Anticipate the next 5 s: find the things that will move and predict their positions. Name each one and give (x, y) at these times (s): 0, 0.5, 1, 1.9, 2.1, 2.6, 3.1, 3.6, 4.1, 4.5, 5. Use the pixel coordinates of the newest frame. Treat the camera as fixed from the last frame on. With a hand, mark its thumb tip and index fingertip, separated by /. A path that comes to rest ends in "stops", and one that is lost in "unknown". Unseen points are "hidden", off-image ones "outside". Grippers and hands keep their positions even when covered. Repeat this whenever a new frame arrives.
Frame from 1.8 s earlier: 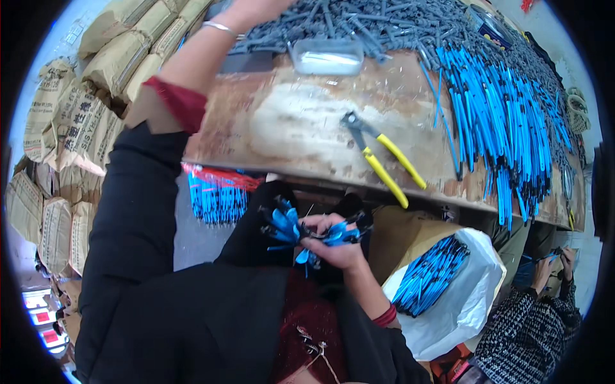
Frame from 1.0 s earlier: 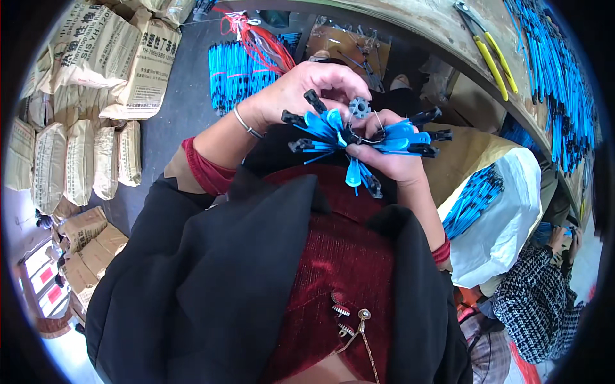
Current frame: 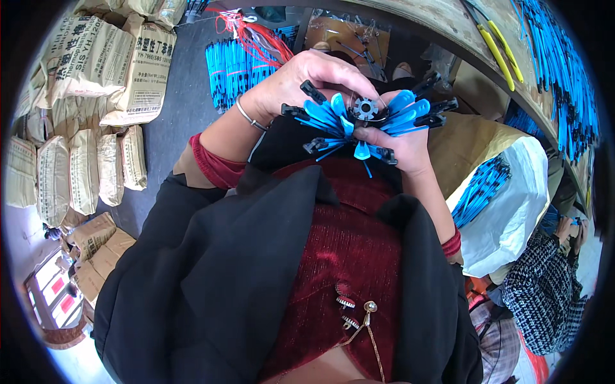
blue umbrella rib assembly: (361, 127) (369, 105) (379, 135) (393, 135) (389, 125) (386, 127) (391, 103) (380, 98) (375, 98) (382, 109) (390, 106)
gray plastic notched hub: (365, 108) (375, 87) (386, 116) (397, 119) (398, 108) (397, 115) (404, 96) (381, 98) (375, 93) (381, 107) (391, 103)
left hand: (348, 112)/(372, 99) (363, 109)/(384, 84) (383, 123)/(392, 105) (390, 134)/(409, 112) (394, 120)/(403, 91) (385, 118)/(409, 93) (361, 80)/(377, 50) (383, 118)/(378, 83) (379, 111)/(371, 84) (386, 125)/(385, 97) (398, 121)/(396, 90)
right hand: (356, 136)/(373, 108) (364, 115)/(382, 99) (412, 125)/(409, 113) (394, 133)/(405, 114) (395, 134)/(405, 111) (391, 144)/(381, 99) (384, 127)/(385, 77) (366, 120)/(389, 72) (375, 117)/(383, 91) (383, 127)/(382, 105) (396, 123)/(397, 106)

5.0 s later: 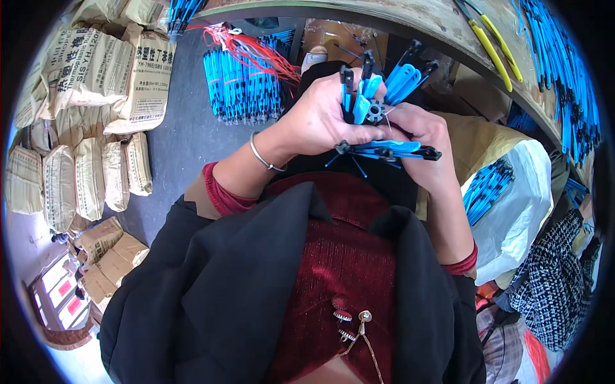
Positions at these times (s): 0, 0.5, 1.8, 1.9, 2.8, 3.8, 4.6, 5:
blue umbrella rib assembly: (373, 115) (380, 108) (359, 113) (359, 121) (371, 121) (362, 129) (358, 122) (367, 119)
gray plastic notched hub: (374, 112) (374, 110) (354, 114) (359, 121) (357, 119) (353, 129) (352, 119) (361, 117)
yellow-handled pliers: (488, 40) (488, 40) (488, 40) (485, 22) (420, 161) (393, 177) (406, 166) (413, 151)
left hand: (381, 131)/(378, 98) (382, 128)/(378, 94) (368, 130)/(374, 118) (370, 139)/(375, 127) (372, 147)/(381, 117) (358, 167)/(379, 139) (362, 150)/(375, 123) (369, 152)/(382, 124)
right hand: (381, 133)/(380, 115) (392, 117)/(393, 107) (480, 61)/(483, 56) (492, 45)/(508, 34) (418, 206)/(416, 140) (396, 226)/(377, 190) (413, 201)/(412, 163) (416, 200)/(421, 158)

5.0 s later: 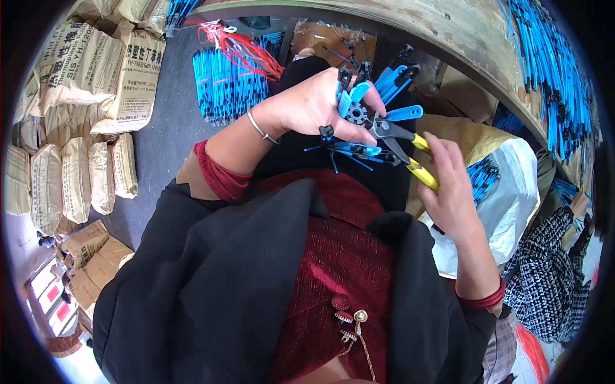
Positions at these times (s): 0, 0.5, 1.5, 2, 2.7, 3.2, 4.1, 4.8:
blue umbrella rib assembly: (361, 117) (359, 115) (356, 109) outside outside outside stops
gray plastic notched hub: (357, 114) (354, 113) (344, 105) hidden hidden hidden hidden hidden
yellow-handled pliers: (406, 149) (391, 163) (400, 141) (510, 99) (465, 19) (469, 2) outside outside
bunch of blue ribs with black tips: hidden hidden hidden hidden hidden hidden (508, 27) outside
left hand: (364, 148)/(377, 121) (360, 152)/(371, 125) (366, 141)/(368, 117) outside outside outside unknown
right hand: (409, 197)/(413, 156) (406, 222)/(381, 167) (436, 169)/(425, 143) (485, 134)/(484, 123) (460, 62)/(467, 43) (464, 43)/(482, 25) (524, 27)/(530, 33) (513, 13)/(517, 18)

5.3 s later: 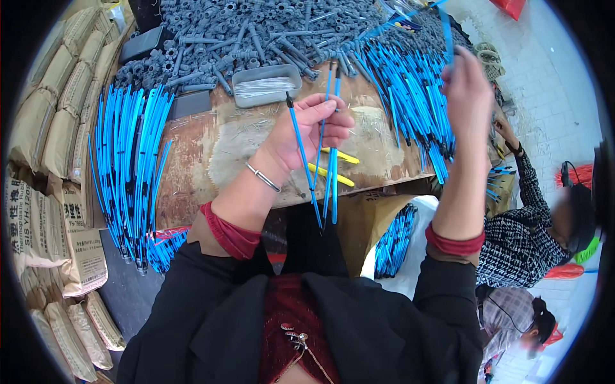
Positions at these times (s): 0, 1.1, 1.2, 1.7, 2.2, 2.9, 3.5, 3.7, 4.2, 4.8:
bunch of blue ribs with black tips: (325, 149) (338, 149) (337, 149) (333, 148) (331, 149) (328, 150) (330, 152) (327, 154) (333, 146) (335, 139)
left hand: (329, 102)/(341, 103) (345, 128)/(357, 125) (347, 119)/(358, 116) (333, 106)/(345, 106) unknown
right hand: (449, 63)/(444, 52) (395, 88)/(401, 86) (395, 87)/(399, 84) (410, 85)/(412, 82) (448, 68)/(453, 60) (381, 99)/(379, 91) (424, 78)/(427, 80) (436, 83)/(428, 89) (374, 116)/(372, 125) (397, 70)/(405, 72)

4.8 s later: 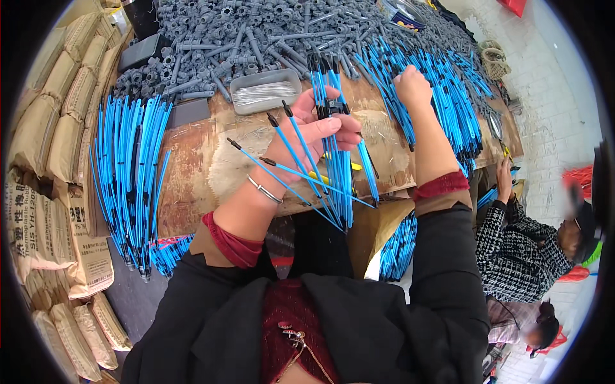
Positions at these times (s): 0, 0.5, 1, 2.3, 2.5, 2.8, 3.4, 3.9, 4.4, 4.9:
bunch of blue ribs with black tips: (332, 146) (334, 151) (330, 144) (333, 148) (332, 147) (335, 152) (337, 152) (353, 163) (288, 244) (265, 253)
left hand: (333, 113)/(335, 96) (326, 104)/(333, 99) (323, 109)/(332, 104) (335, 109)/(340, 100) (335, 114)/(344, 108) (337, 112)/(344, 104) (332, 106)/(339, 105) (358, 153)/(364, 143) (310, 225)/(311, 209) (275, 249)/(277, 232)
right hand: (399, 70)/(408, 72) (372, 145)/(367, 132) (386, 84)/(398, 85) (396, 73)/(402, 75) (395, 79)/(403, 78) (425, 44)/(432, 39) (385, 138)/(380, 128) (393, 115)/(396, 108) (388, 153)/(387, 137) (334, 184)/(334, 166)

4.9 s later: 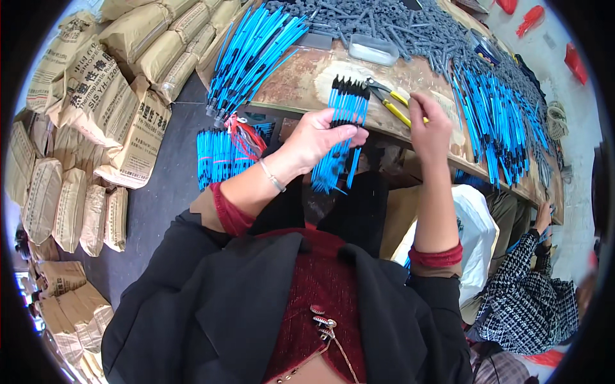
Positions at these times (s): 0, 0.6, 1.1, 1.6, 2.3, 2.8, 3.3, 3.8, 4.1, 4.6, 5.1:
bunch of blue ribs with black tips: (342, 130) (344, 112) (337, 121) (333, 120) (332, 119) (341, 119) (338, 110) (336, 110) (336, 113) (338, 113) (341, 110)
left hand: (353, 126)/(358, 118) (354, 115)/(361, 107) (349, 127)/(357, 120) (342, 117)/(349, 115) (344, 110)/(350, 108) (347, 125)/(355, 119) (347, 118)/(354, 112) (340, 122)/(347, 115) (343, 125)/(350, 119) (346, 121)/(354, 114) (349, 121)/(357, 113)
right hand: (409, 102)/(411, 94) (373, 87)/(376, 71) (346, 99)/(350, 80) (365, 83)/(362, 63) (321, 176)/(286, 154) (383, 50)/(382, 46) (378, 46)/(381, 48) (316, 138)/(311, 142) (298, 176)/(297, 176) (379, 115)/(374, 102) (383, 109)/(374, 95)

